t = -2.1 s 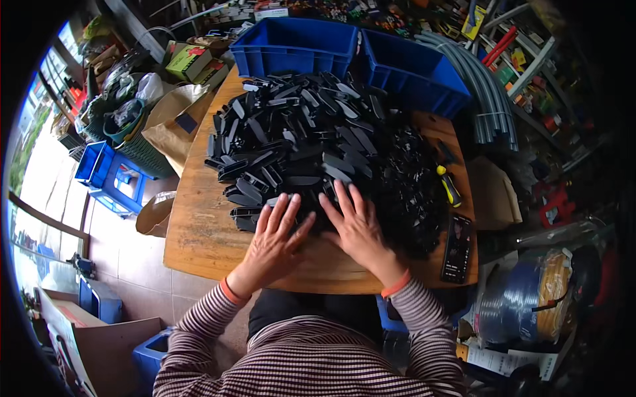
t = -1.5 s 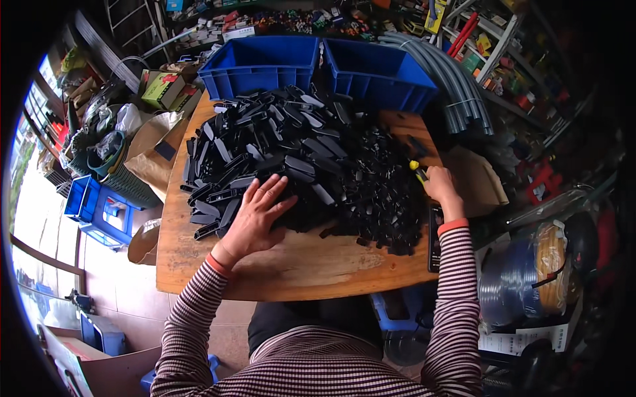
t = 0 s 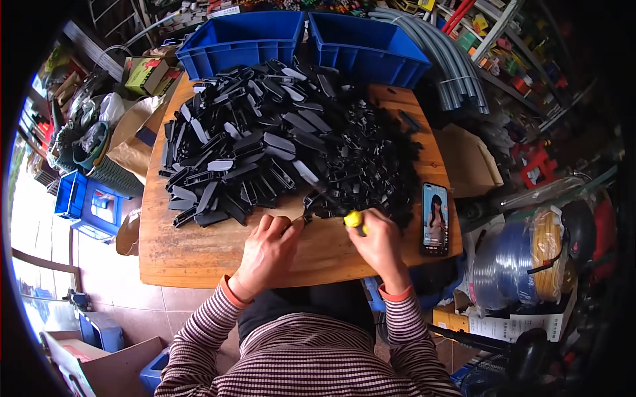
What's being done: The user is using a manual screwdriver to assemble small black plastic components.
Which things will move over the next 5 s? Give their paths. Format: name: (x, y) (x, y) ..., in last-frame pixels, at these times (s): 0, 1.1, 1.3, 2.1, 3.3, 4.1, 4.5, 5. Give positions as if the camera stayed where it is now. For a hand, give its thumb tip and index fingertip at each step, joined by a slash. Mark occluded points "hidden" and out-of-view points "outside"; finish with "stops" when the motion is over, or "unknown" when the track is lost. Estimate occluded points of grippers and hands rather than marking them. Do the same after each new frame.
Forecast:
yellow and black screwdriver: (353, 219) (441, 235) (454, 236) (356, 220) (450, 254) (443, 266) (450, 265) (451, 261)
smartphone: (435, 219) (437, 214) (444, 214) (416, 214) stops
black oblong plastic shell: hidden hidden (292, 229) (302, 225) (314, 246) stops
left hand: (290, 240)/(300, 223) (387, 213)/(399, 188) (397, 259)/(416, 236) (291, 251)/(297, 230) (311, 276)/(320, 257) unknown
right hand: (348, 224)/(356, 219) (425, 245)/(459, 221) (435, 244)/(467, 220) (345, 221)/(350, 213) (441, 248)/(444, 243) (434, 261)/(435, 257) (440, 258)/(443, 255) (442, 252)/(445, 249)

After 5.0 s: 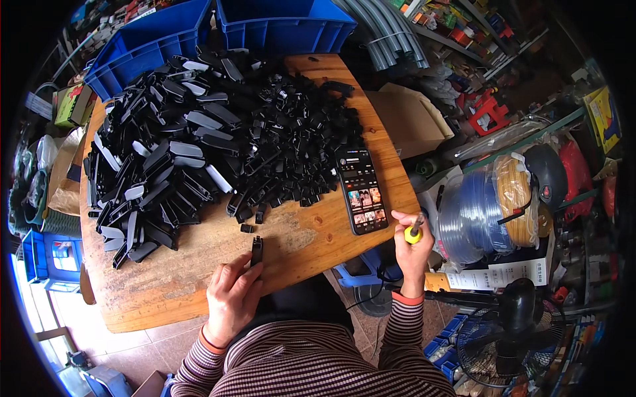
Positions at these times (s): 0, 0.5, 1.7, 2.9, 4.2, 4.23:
yellow and black screwdriver: (413, 234) (413, 214) (268, 219) (259, 268) (257, 221) (257, 221)
black oblong plastic shell: (256, 251) (258, 251) (267, 253) (267, 254) (204, 246) (196, 242)
left hand: (256, 285)/(259, 265) (258, 292)/(265, 273) (264, 294)/(271, 274) (269, 303)/(272, 281) (201, 267)/(194, 240) (192, 257)/(185, 230)
right hand: (401, 226)/(403, 222) (400, 207)/(401, 203) (266, 220)/(264, 208) (269, 261)/(255, 254) (256, 229)/(256, 213) (255, 230)/(256, 214)

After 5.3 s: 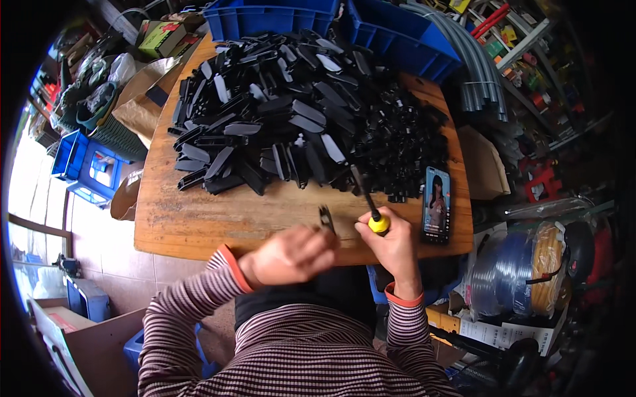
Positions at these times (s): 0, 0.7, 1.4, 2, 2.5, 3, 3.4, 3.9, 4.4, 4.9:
yellow and black screwdriver: (379, 223) (354, 238) (382, 217) (370, 197) (367, 201) (380, 208) (374, 222) (367, 227) (349, 240) (359, 197)
black oblong plastic shell: (327, 221) (337, 234) (338, 235) hidden hidden hidden hidden hidden hidden hidden
black oblong plastic shell: hidden (294, 177) (294, 177) (294, 177) (294, 177) (299, 185) (332, 222) (333, 230) stops
left hand: (316, 249)/(331, 237) (329, 278)/(342, 267) (329, 279)/(345, 267) (328, 256)/(339, 245) (277, 186)/(287, 173) (300, 235)/(308, 211) (317, 242)/(325, 223) (333, 266)/(342, 242) (333, 270)/(342, 248) (333, 267)/(342, 242)
right hand: (356, 226)/(364, 222) (347, 233)/(346, 222) (347, 220)/(351, 215) (359, 193)/(367, 190) (365, 206)/(370, 196) (376, 212)/(379, 201) (354, 224)/(359, 218) (351, 227)/(355, 215) (346, 234)/(344, 221) (349, 193)/(354, 200)

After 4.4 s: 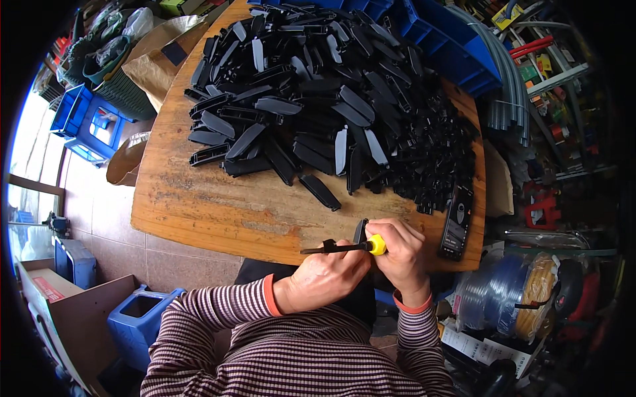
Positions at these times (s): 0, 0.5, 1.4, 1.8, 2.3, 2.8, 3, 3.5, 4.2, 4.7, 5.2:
yellow and black screwdriver: (374, 245) (405, 210) (353, 202) (365, 243) (479, 116) (444, 37) (470, 30) (370, 193) (393, 214) (422, 200) (405, 224)
blue plastic bin: (321, 6) (321, 6) (321, 6) (321, 6) outside outside stops
black oblong plastic shell: (360, 232) (359, 236) (271, 244) hidden hidden hidden hidden hidden hidden hidden hidden
black oblong plastic shell: (320, 192) (320, 192) (325, 193) (342, 228) (359, 223) (359, 223) (359, 223) (356, 231) (351, 241) (359, 245) (369, 251)
left hand: (350, 273)/(363, 252) (350, 271)/(366, 246) (263, 258)/(275, 228) outside outside outside outside (340, 238)/(369, 224) (334, 251)/(346, 231) (351, 260)/(375, 245) (385, 202)/(393, 181)
right hand: (370, 238)/(372, 226) (399, 206)/(397, 211) (337, 211)/(344, 198) (349, 246)/(354, 228) (454, 105)/(463, 91) (423, 28)/(432, 33) (456, 26)/(458, 26) (369, 194)/(375, 186) (385, 207)/(391, 203) (403, 196)/(407, 197) (397, 215)/(407, 209)

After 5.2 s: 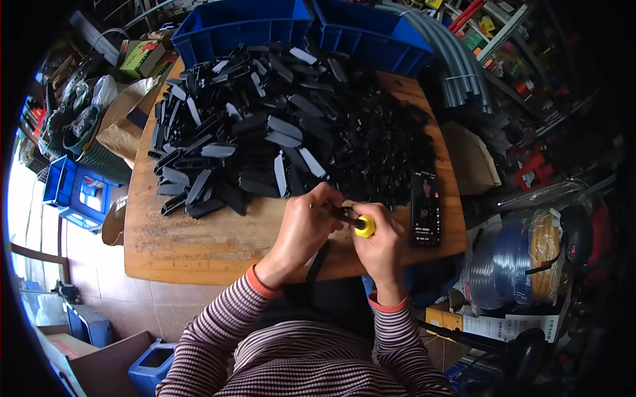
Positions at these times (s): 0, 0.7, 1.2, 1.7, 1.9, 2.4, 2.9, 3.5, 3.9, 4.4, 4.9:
yellow and black screwdriver: (364, 225) (368, 238) (364, 237) (333, 247) (334, 250) (379, 201) (383, 203) (363, 213) (368, 221) (350, 226) (333, 247)
black oblong plastic shell: (318, 261) (318, 261) (313, 239) (311, 237) (311, 236) (314, 240) (326, 241) hidden hidden hidden hidden
black oblong plastic shell: hidden (300, 189) (300, 189) (300, 189) (300, 189) (300, 189) (300, 189) (309, 218) (315, 237) (321, 232) (321, 236)
left hand: (339, 209)/(342, 187) (305, 257)/(319, 235) (310, 261)/(310, 235) (320, 279)/(324, 254) (321, 281)/(325, 257) (319, 279)/(322, 255) (313, 253)/(321, 226) (294, 225)/(308, 214) (296, 275)/(310, 256) (314, 276)/(328, 253) (317, 281)/(328, 257)
right hand: (354, 219)/(361, 210) (346, 234)/(354, 231) (344, 232)/(351, 227) (332, 238)/(332, 231) (329, 243)/(331, 236) (342, 194)/(345, 203) (370, 197)/(376, 195) (356, 220)/(362, 211) (366, 227)/(369, 217) (335, 231)/(335, 218) (332, 238)/(330, 229)

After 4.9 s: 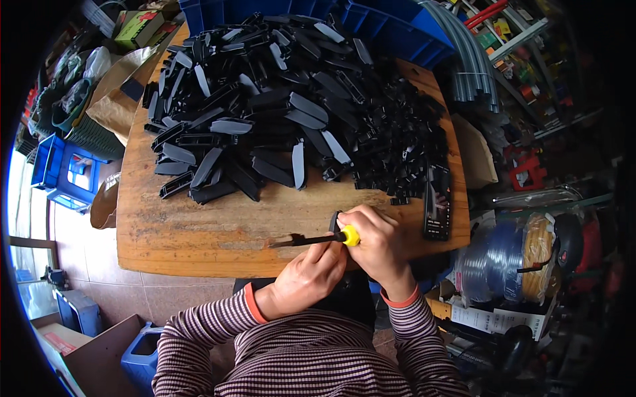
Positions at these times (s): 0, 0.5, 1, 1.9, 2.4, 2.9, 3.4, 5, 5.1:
yellow and black screwdriver: (348, 236) (420, 192) (389, 191) (359, 190) (360, 223) (335, 228) (325, 235) (471, 198) (469, 197)
black oblong plastic shell: (336, 224) (338, 226) (347, 255) hidden hidden hidden hidden hidden hidden
black oblong plastic shell: (298, 164) (298, 164) (298, 164) (328, 227) (327, 229) (324, 225) hidden (326, 226) (326, 223)
left hand: (329, 271)/(343, 247) (329, 268)/(345, 246) (323, 248)/(347, 211) (325, 247)/(331, 226) (314, 273)/(339, 254) (321, 272)/(336, 255) (322, 274)/(334, 258) (316, 268)/(336, 250) (317, 266)/(337, 248)
right hand: (347, 227)/(346, 218) (379, 181)/(381, 192) (374, 184)/(381, 183) (350, 194)/(360, 186) (352, 220)/(359, 215) (334, 227)/(337, 220) (332, 229)/(332, 223) (435, 179)/(425, 188) (440, 180)/(432, 186)

